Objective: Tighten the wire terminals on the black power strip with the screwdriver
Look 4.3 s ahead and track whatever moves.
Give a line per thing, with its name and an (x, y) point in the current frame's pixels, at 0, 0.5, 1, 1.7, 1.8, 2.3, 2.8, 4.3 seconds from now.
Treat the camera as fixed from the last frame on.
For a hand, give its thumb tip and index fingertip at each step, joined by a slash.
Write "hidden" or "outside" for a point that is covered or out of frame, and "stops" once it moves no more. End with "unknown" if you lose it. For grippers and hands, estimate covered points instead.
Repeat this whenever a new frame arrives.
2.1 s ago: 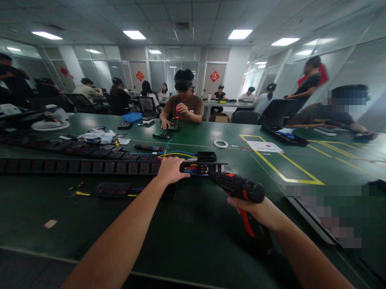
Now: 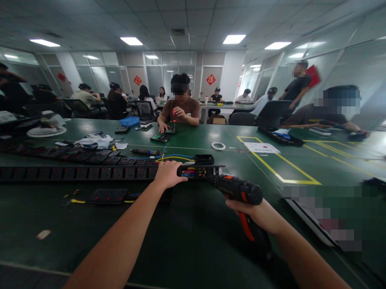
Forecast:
right hand: (226, 202)/(230, 203) (227, 201)/(224, 195) (227, 201)/(225, 198) (228, 201)/(230, 204) (227, 201)/(228, 201) (226, 202)/(228, 201) (226, 202)/(233, 206) (227, 202)/(231, 204)

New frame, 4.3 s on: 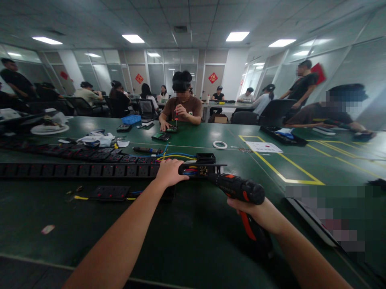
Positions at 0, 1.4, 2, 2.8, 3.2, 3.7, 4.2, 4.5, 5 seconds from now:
right hand: (228, 200)/(232, 203) (228, 201)/(231, 202) (228, 201)/(230, 201) (227, 201)/(230, 202) (227, 201)/(225, 196) (226, 202)/(224, 194) (227, 202)/(229, 201) (228, 201)/(233, 203) (227, 201)/(229, 201)

